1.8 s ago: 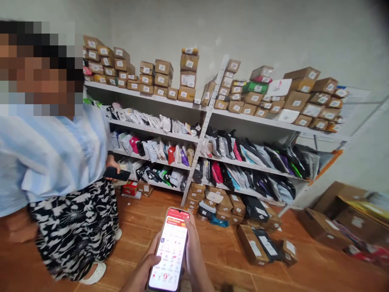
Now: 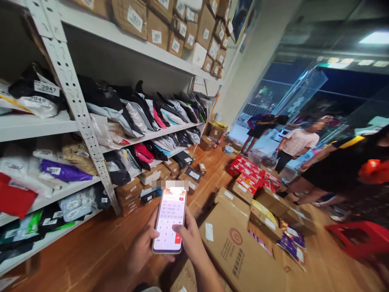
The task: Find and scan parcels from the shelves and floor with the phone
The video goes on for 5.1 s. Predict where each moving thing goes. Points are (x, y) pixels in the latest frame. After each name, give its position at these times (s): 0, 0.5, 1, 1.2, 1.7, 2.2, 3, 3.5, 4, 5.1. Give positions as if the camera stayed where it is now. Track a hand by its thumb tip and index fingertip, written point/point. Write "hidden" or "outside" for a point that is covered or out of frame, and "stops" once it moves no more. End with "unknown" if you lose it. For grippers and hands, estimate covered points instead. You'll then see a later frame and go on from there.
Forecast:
smartphone: (170, 219) (176, 227) (181, 231) (180, 228) (183, 225) (175, 207) (209, 144) (217, 129) (208, 121) (202, 112)
left hand: (160, 230)/(158, 204) (168, 228)/(163, 206) (170, 235)/(166, 210) (171, 232)/(169, 207) (175, 228)/(166, 205) (167, 208)/(167, 192) unknown
right hand: (174, 227)/(172, 205) (179, 246)/(180, 210) (196, 215)/(183, 216) (197, 221)/(184, 219) (197, 216)/(187, 219) (186, 201)/(178, 200) unknown

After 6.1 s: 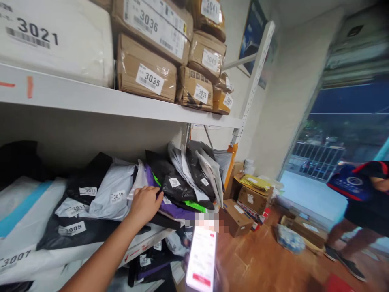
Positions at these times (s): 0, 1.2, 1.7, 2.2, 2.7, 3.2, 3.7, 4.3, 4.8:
smartphone: (202, 258) (208, 175) (207, 177) (199, 186) (189, 285) (179, 285) (179, 286) (181, 284) (179, 276)
green mailer bag labeled 3037: (191, 204) (183, 193) (170, 201) (148, 213) (121, 269) (122, 271) (123, 269) (125, 269) (120, 270)
left hand: (160, 190)/(161, 190) (185, 174)/(183, 180) unknown
right hand: (211, 250)/(193, 243) (210, 167)/(209, 166) (210, 170)/(207, 171) (200, 177)/(198, 178) (194, 261)/(179, 260) outside/(180, 254) outside/(182, 257) outside/(185, 252) outside/(184, 248)

